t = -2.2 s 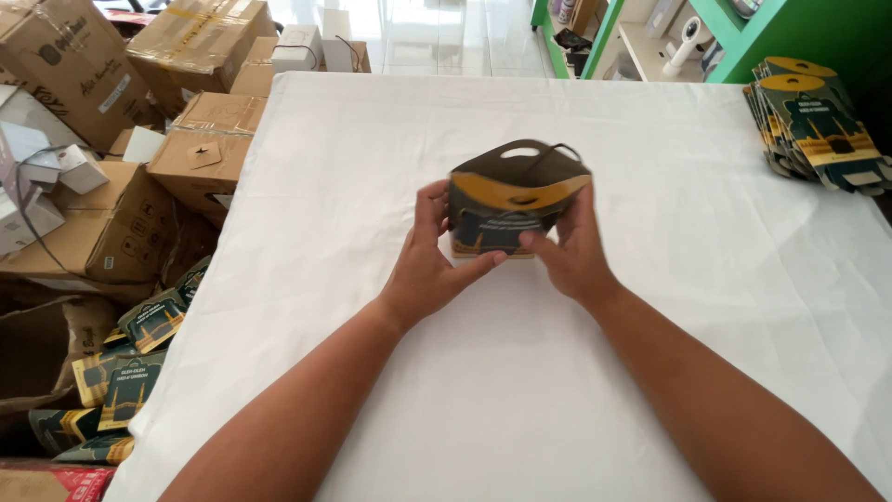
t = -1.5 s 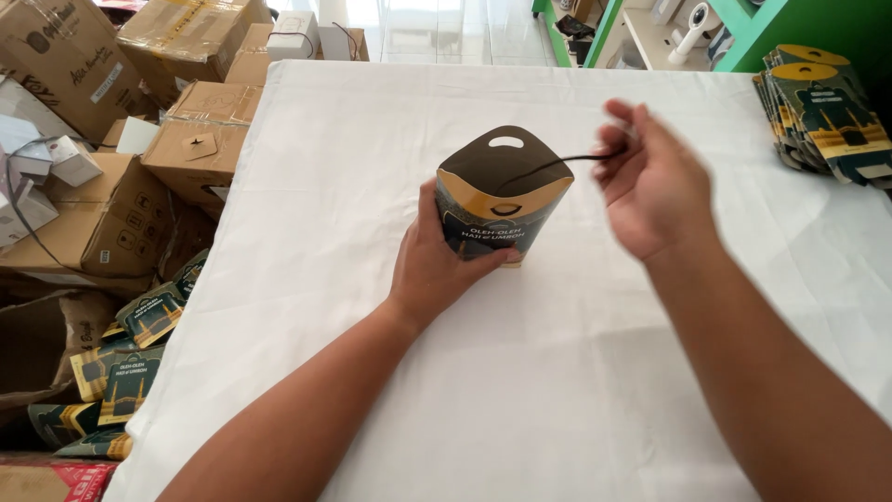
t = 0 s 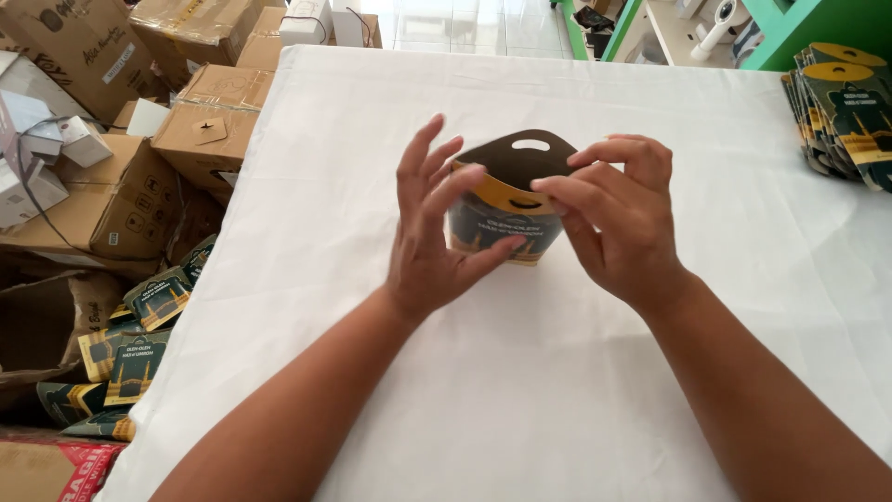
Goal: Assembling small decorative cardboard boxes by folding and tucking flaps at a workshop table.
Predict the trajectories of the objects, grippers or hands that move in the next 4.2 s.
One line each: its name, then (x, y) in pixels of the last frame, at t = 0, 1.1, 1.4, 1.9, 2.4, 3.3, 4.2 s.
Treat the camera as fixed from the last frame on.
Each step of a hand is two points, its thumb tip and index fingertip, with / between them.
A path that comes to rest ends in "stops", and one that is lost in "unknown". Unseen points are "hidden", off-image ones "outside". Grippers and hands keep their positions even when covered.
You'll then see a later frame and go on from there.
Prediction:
green and gold cardboard gift box: (509, 209) (519, 211) (516, 212) (509, 205) (506, 214) (515, 221) (519, 231)
left hand: (520, 237)/(477, 172) (487, 212)/(477, 174) (487, 210)/(474, 173) (480, 191)/(444, 153) (512, 230)/(482, 182) (501, 213)/(487, 193) (497, 208)/(500, 213)
right hand: (563, 188)/(541, 190) (552, 217)/(561, 177) (554, 215)/(573, 177) (539, 223)/(577, 155) (556, 241)/(609, 178) (566, 207)/(543, 190) (541, 203)/(539, 208)

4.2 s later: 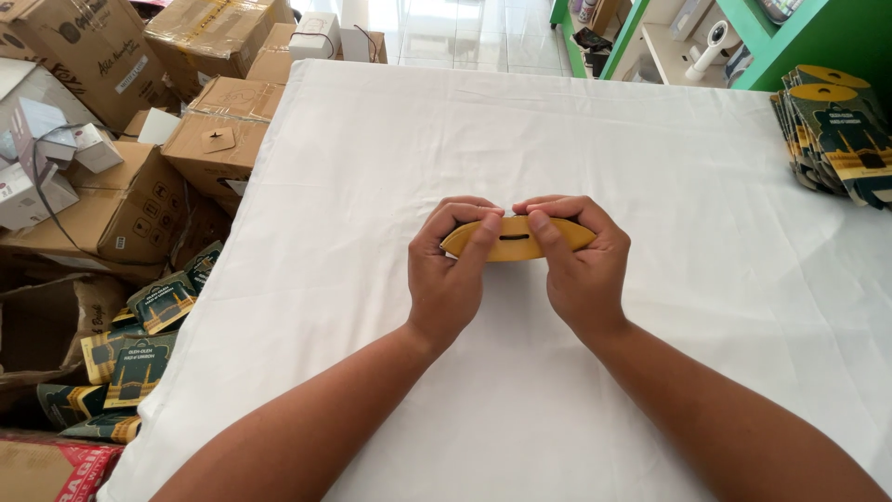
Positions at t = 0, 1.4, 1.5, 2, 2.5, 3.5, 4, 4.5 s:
green and gold cardboard gift box: (516, 238) (507, 247) (517, 252) (525, 278) (529, 272) (477, 205) (475, 188) (11, 178)
left hand: (495, 216)/(498, 221) (523, 269)/(516, 216) (520, 266)/(519, 215) (520, 252)/(525, 214) (513, 235)/(516, 199) (450, 193)/(494, 195) (480, 207)/(456, 194) (22, 217)/outside
right hand: (537, 212)/(535, 217) (537, 214)/(544, 225) (543, 211)/(550, 215) (561, 214)/(557, 172) (599, 156)/(609, 116) (514, 215)/(534, 177) (552, 197)/(524, 207) (557, 197)/(520, 216)

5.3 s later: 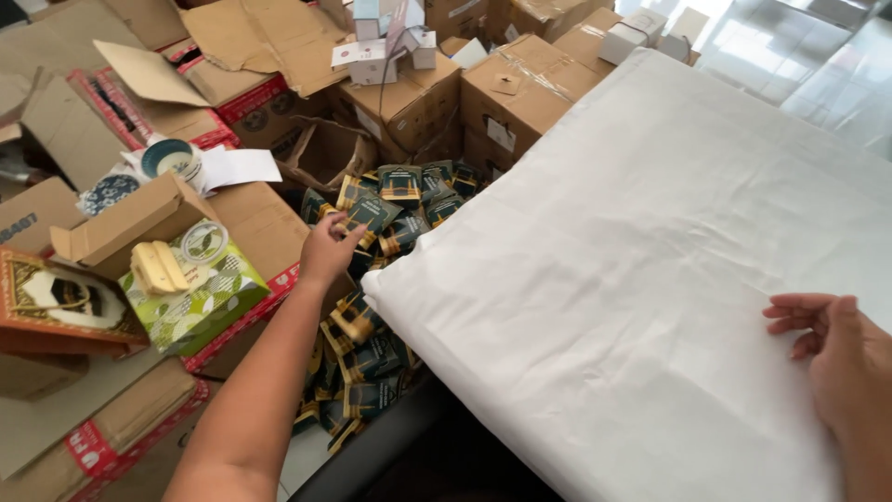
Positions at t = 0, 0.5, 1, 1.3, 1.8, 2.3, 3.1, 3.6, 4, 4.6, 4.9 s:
left hand: (363, 226)/(347, 215) (756, 243)/(778, 185) (765, 300)/(768, 270) (761, 296)/(765, 272) (765, 295)/(765, 271) (779, 288)/(783, 255) (820, 238)/(817, 237) (782, 207)/(823, 157) (838, 221)/(842, 229) (869, 256)/(847, 230) (869, 265)/(838, 246)
right hand: (852, 291)/(779, 303) (831, 294)/(765, 299) outside/(849, 285) outside outside outside outside outside (890, 284)/outside (868, 291)/outside (845, 293)/outside

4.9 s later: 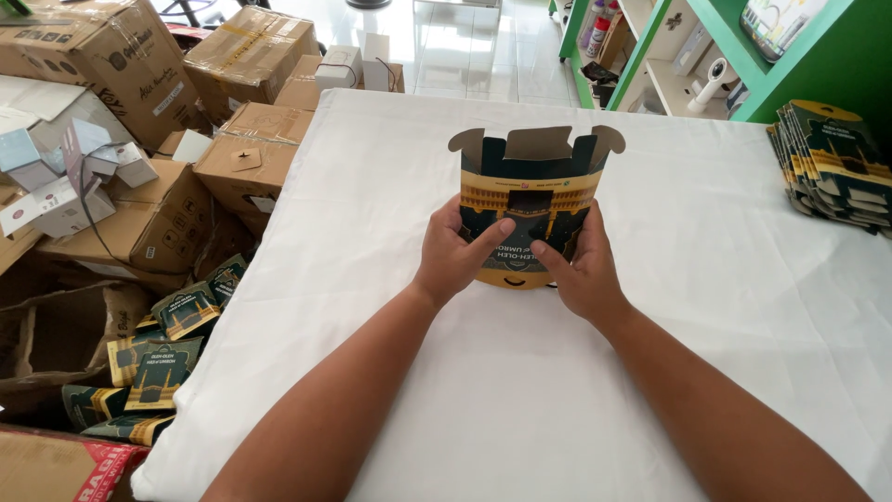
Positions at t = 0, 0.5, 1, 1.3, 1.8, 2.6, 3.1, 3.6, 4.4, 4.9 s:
green and gold cardboard gift box: (528, 209) (528, 218) (528, 214) (533, 224) (531, 237) (542, 237) (542, 241) (547, 238) stops
left hand: (523, 218)/(505, 210) (548, 262)/(492, 163) (547, 252)/(492, 161) (553, 263)/(509, 173) (515, 237)/(527, 212) (506, 221)/(518, 217) (507, 217)/(533, 199) (545, 271)/(551, 238) (538, 267)/(542, 241) (539, 267)/(537, 243)
right hand: (528, 240)/(548, 201) (505, 285)/(532, 203) (529, 267)/(647, 171) (536, 234)/(545, 198) (533, 243)/(528, 213) (576, 228)/(591, 225) (542, 284)/(579, 246) (554, 282)/(583, 235) (554, 267)/(550, 232) (548, 262)/(566, 241)

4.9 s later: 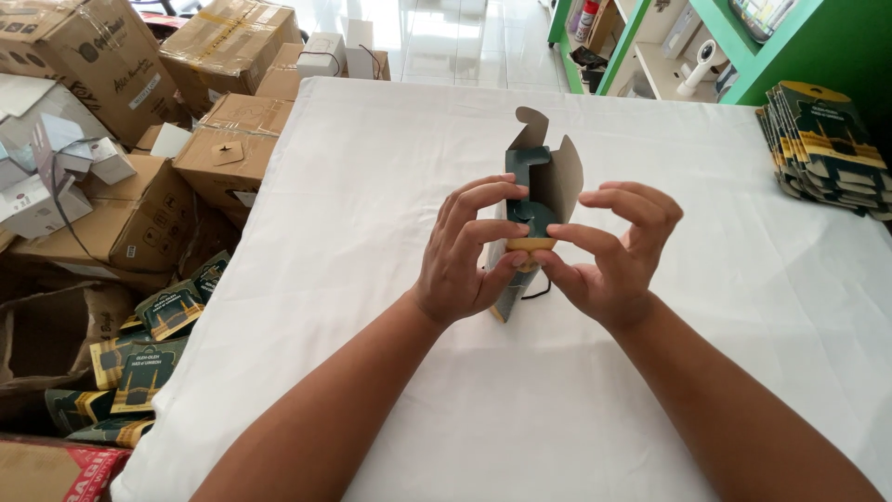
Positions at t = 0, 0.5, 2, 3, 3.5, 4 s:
green and gold cardboard gift box: (530, 223) (530, 225) (530, 210) (527, 187) (535, 201) (540, 210)
left hand: (527, 256)/(524, 232) (474, 200)/(441, 123) (539, 251)/(536, 219) (524, 229)/(514, 196) (514, 226)/(522, 215) (521, 235)/(519, 210)
right hand: (537, 251)/(555, 229) (553, 241)/(589, 216) (548, 234)/(553, 222) (526, 274)/(516, 227) (520, 222)/(536, 206) (527, 215)/(537, 221)

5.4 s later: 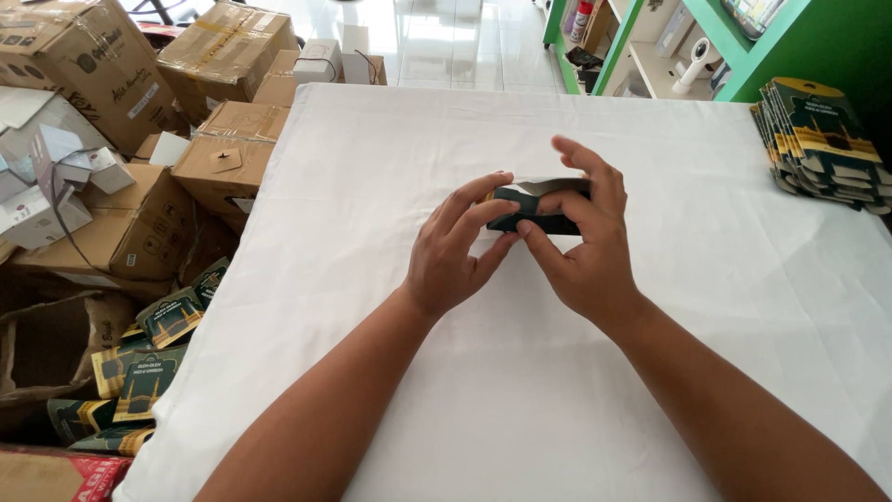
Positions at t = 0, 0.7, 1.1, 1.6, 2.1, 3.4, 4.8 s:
green and gold cardboard gift box: (535, 205) (516, 190) (518, 192) (503, 195) (509, 196) (500, 200) (516, 235)
left hand: (518, 230)/(515, 209) (488, 212)/(483, 186) (484, 206)/(484, 188) (521, 217)/(509, 205) (519, 222)/(515, 220) (513, 215)/(504, 220) (481, 221)/(490, 186)
right hand: (521, 222)/(538, 224) (546, 209)/(543, 201) (561, 208)/(590, 179) (565, 203)/(565, 195) (536, 204)/(537, 177) (518, 243)/(531, 203) (530, 295)/(553, 232)

